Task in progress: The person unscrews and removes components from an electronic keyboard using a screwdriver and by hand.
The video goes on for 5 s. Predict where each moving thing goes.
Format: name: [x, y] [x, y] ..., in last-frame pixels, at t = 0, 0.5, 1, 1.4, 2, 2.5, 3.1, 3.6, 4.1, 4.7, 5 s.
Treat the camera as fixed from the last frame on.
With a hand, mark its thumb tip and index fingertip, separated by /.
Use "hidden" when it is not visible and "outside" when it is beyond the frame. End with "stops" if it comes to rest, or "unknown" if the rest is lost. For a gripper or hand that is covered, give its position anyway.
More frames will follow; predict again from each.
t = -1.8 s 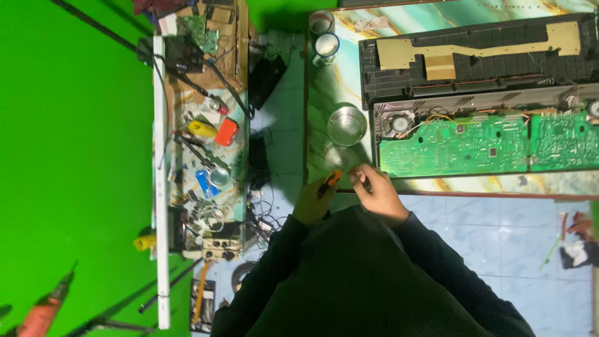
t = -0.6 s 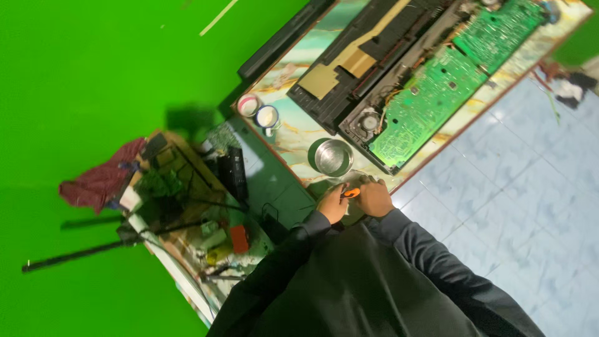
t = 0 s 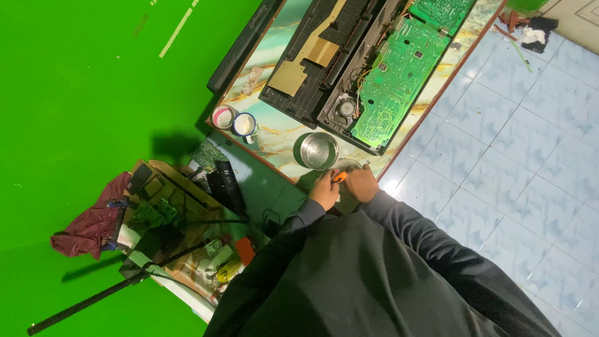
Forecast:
orange and black screwdriver: [337, 179] [337, 180] [334, 179] [339, 178] [377, 189] [458, 189] [518, 192] [529, 155] [529, 119] [589, 23] outside
left hand: [335, 182]/[336, 171] [334, 184]/[335, 171] [333, 184]/[334, 171] [345, 184]/[342, 174] [367, 178]/[372, 180] [443, 175]/[440, 174] [458, 162]/[454, 167] [438, 123]/[443, 127] [427, 104]/[429, 106] [431, 63]/[432, 55] [441, 53]/[444, 48]
right hand: [349, 181]/[351, 181] [348, 183]/[352, 186] [346, 187]/[349, 183] [346, 186]/[348, 177] [385, 181]/[379, 175] [478, 204]/[480, 178] [496, 190]/[493, 181] [473, 140]/[474, 135] [447, 111]/[442, 105] [472, 44]/[475, 38] [478, 25]/[477, 17]

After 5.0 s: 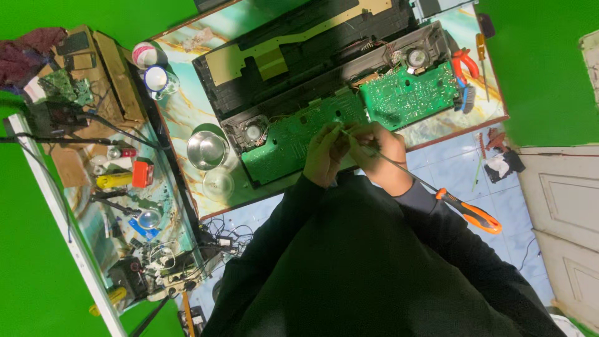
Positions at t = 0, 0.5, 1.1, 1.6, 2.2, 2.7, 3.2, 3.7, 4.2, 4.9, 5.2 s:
orange and black screwdriver: [444, 196] [461, 168] [485, 115] [514, 91] [517, 96] [517, 92] [515, 91] [488, 95] [452, 107] [439, 111] [422, 120]
left hand: [335, 129]/[341, 126] [341, 115]/[348, 109] [360, 97]/[364, 92] [391, 84]/[395, 90] [391, 85]/[397, 81] [395, 74]/[400, 74] [388, 65]/[401, 66] [370, 94]/[368, 89] [378, 103]/[374, 90] [380, 102]/[376, 94] [381, 105]/[376, 95]
right hand: [352, 139]/[356, 131] [362, 120]/[367, 113] [385, 98]/[385, 89] [414, 81]/[414, 73] [420, 75]/[420, 69] [419, 71]/[422, 63] [415, 73]/[417, 66] [408, 77]/[410, 72] [393, 91]/[395, 86] [387, 92]/[389, 88] [384, 100]/[383, 95]

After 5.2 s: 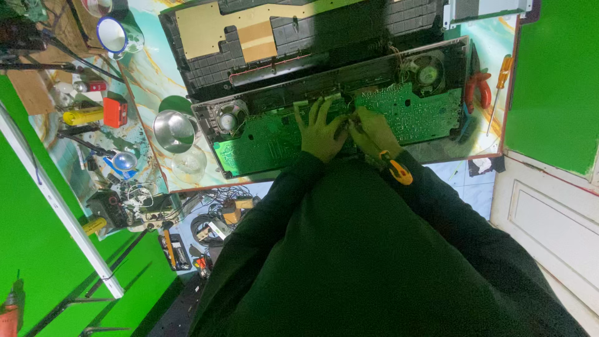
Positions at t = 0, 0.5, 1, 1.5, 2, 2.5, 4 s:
orange and black screwdriver: [387, 158] [381, 157] [369, 159] [364, 160] [367, 160] [375, 157] [376, 150]
left hand: [346, 130]/[343, 118] [364, 154]/[368, 136] [363, 157]/[374, 143] [356, 152]/[366, 137] [362, 147]/[369, 128] [368, 150]/[372, 138] [373, 133]/[372, 134]
right hand: [351, 125]/[353, 117] [345, 128]/[352, 117] [350, 138]/[348, 113] [372, 171]/[361, 158] [373, 175]/[363, 159] [385, 169]/[374, 156] [388, 163]/[371, 152]

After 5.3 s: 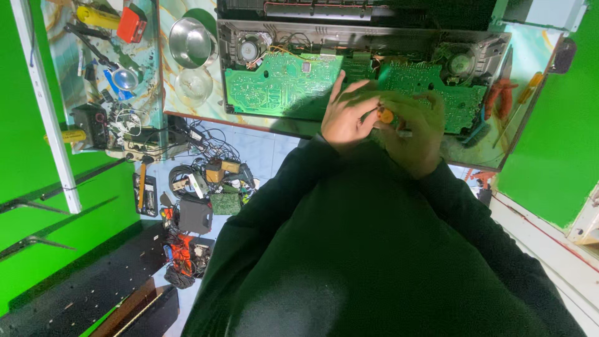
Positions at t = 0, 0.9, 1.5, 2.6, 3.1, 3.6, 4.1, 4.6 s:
orange and black screwdriver: [385, 116] [376, 117] [373, 123] [370, 118] [371, 118] [308, 82] [290, 86] [285, 87]
left hand: [377, 112]/[381, 101] [373, 109]/[377, 102] [364, 116]/[361, 115] [368, 108]/[377, 97] [359, 110]/[361, 110] [313, 84]/[311, 84] [297, 88]/[290, 89] [292, 87]/[289, 87]
right hand: [375, 122]/[388, 107] [378, 115]/[377, 111] [371, 128]/[369, 112] [367, 121]/[372, 110] [367, 123]/[370, 103] [333, 88]/[335, 75] [339, 77]/[337, 69] [341, 78]/[340, 73]

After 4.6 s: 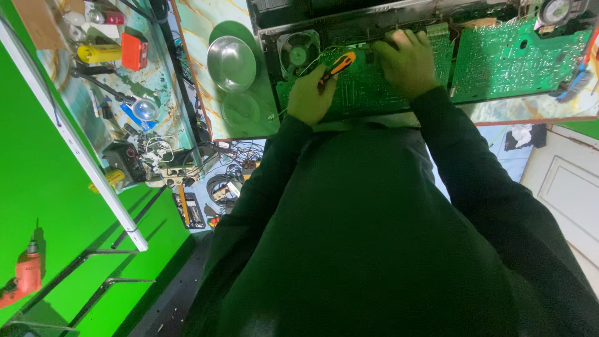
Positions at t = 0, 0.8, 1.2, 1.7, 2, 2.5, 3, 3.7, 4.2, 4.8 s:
orange and black screwdriver: [326, 80] [338, 66] [338, 67] [338, 69] [336, 68] [334, 65] [341, 68] [340, 72] [334, 71] [377, 118]
left hand: [335, 78]/[330, 78] [348, 63]/[348, 45] [349, 65]/[344, 50] [345, 69]/[343, 55] [344, 69]/[342, 52] [343, 61]/[340, 55] [344, 75]/[342, 59] [341, 77]/[340, 68] [336, 74]/[335, 73] [394, 125]/[393, 124]
right hand: [382, 53]/[380, 48] [371, 36]/[370, 33] [373, 42]/[371, 37] [366, 53]/[373, 43] [373, 43]/[377, 36] [370, 39]/[376, 33] [362, 70]/[368, 53] [355, 67]/[362, 52] [359, 79]/[365, 50] [452, 122]/[451, 115]

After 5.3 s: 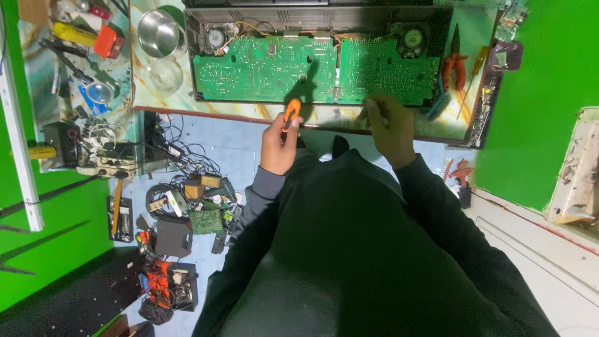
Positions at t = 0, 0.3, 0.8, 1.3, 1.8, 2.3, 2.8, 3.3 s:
orange and black screwdriver: [289, 118] [294, 130] [280, 146] [246, 143] [252, 136] [283, 105] [309, 99] [309, 99]
left hand: [295, 119]/[297, 117] [302, 132]/[304, 131] [280, 152]/[279, 149] [245, 148]/[246, 145] [250, 141]/[247, 138] [283, 111]/[282, 98] [301, 92]/[312, 73] [301, 88]/[315, 75]
right hand: [368, 102]/[365, 101] [376, 112]/[373, 113] [348, 118]/[345, 118] [303, 128]/[302, 122] [295, 123]/[293, 118] [331, 95]/[333, 80] [365, 73]/[377, 47] [368, 65]/[377, 46]

